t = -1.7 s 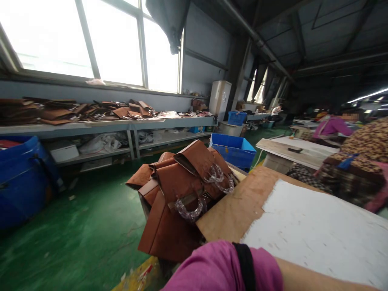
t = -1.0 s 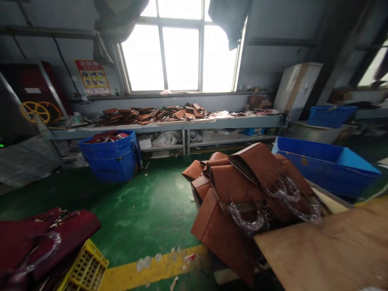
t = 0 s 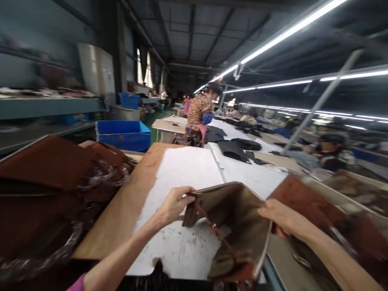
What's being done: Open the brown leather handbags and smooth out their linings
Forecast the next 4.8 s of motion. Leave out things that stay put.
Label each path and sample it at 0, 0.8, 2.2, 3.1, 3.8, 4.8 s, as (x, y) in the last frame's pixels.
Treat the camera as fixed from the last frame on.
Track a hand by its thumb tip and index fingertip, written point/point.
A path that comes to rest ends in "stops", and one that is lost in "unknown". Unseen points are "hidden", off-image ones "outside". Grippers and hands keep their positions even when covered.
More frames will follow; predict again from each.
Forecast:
brown leather handbag with olive lining: (233, 230) (219, 227) (213, 222) (212, 221) (220, 234) (218, 234)
left hand: (193, 198)/(200, 197) (187, 196)/(192, 198) (191, 190)/(191, 196) (212, 184)/(212, 186) (208, 187)/(211, 186) (221, 190)/(220, 191)
right hand: (250, 202)/(251, 208) (226, 191)/(222, 188) (220, 182)/(221, 186) (233, 200)/(241, 181) (248, 203)/(239, 204) (244, 202)/(244, 206)

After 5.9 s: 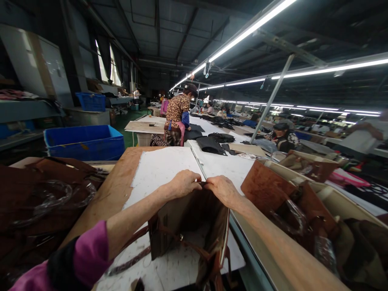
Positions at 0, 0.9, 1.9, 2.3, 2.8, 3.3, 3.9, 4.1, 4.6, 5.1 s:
brown leather handbag with olive lining: (191, 226) (194, 229) (220, 248) (234, 230) (217, 213) (191, 215) (192, 218) (190, 219) (190, 220) (194, 222)
left hand: (201, 187)/(201, 185) (196, 186)/(196, 187) (183, 220)/(181, 225) (154, 204)/(157, 196) (170, 207)/(175, 194) (159, 184)/(165, 179) (178, 182)/(181, 181) (181, 184)/(181, 186) (176, 182)/(175, 183) (181, 191)/(189, 180)
right hand: (206, 185)/(208, 190) (212, 186)/(217, 194) (198, 204)/(191, 210) (250, 193)/(248, 188) unknown

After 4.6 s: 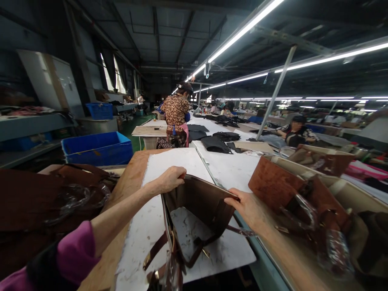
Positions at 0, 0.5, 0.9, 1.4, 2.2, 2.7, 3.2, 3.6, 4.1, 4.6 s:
brown leather handbag with olive lining: (197, 215) (202, 217) (202, 217) (205, 217) (199, 222) (201, 221) (201, 220) (200, 219) stops
left hand: (182, 181)/(182, 181) (187, 189)/(194, 178) (190, 185)/(195, 179) (188, 183)/(195, 178) (197, 186)/(198, 187) (196, 182)/(195, 184) (195, 182)/(195, 183) (194, 181)/(195, 183) (193, 182)/(194, 183) (195, 180)/(200, 181)
right hand: (228, 198)/(228, 202) (234, 202)/(237, 207) (235, 201)/(235, 204) (236, 203)/(237, 209) (238, 203)/(240, 208) (239, 201)/(238, 203) (235, 197)/(231, 195) (231, 194)/(229, 198) (215, 187)/(217, 192) (202, 180)/(201, 182)

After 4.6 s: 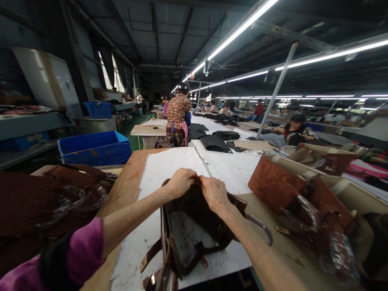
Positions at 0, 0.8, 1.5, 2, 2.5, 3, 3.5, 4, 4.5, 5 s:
brown leather handbag with olive lining: (199, 220) (201, 223) (210, 232) (208, 232) (209, 231) (218, 230) (207, 231) (210, 229) (209, 229) (205, 232)
left hand: (193, 181)/(198, 182) (195, 181)/(198, 183) (199, 191)/(205, 174) (186, 186)/(189, 181) (188, 181)/(190, 184) (181, 183)/(180, 176) (180, 202)/(183, 197) (178, 198)/(182, 195) (177, 190)/(180, 193) (180, 193)/(185, 187)
right hand: (200, 181)/(199, 183) (239, 198)/(242, 209) (222, 200)/(220, 200) (199, 185)/(197, 180) (196, 181)/(199, 183) (204, 180)/(205, 182) (225, 186)/(229, 190) (225, 187)/(232, 191) (226, 187)/(232, 192) (223, 190)/(228, 196)

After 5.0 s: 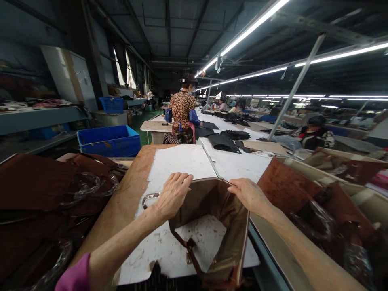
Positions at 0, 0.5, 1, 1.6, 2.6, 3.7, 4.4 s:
left hand: (188, 187)/(192, 182) (196, 188)/(198, 189) (197, 182)/(197, 184) (212, 183)/(210, 183) (219, 183)/(218, 184) (196, 187)/(198, 188) (198, 183)/(198, 184)
right hand: (231, 188)/(236, 195) (231, 187)/(235, 193) (231, 188)/(236, 194) (232, 189)/(234, 194) (230, 189)/(234, 196) (223, 186)/(221, 188) (214, 184)/(213, 183)

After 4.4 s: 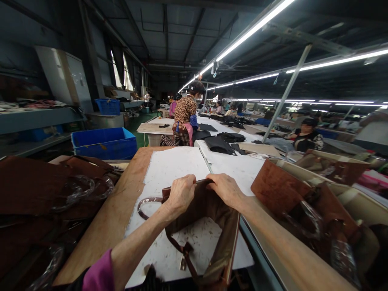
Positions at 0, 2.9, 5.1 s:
brown leather handbag with olive lining: (203, 226) (144, 198) hidden
left hand: (193, 185)/(194, 186) (114, 205)/(121, 207) unknown

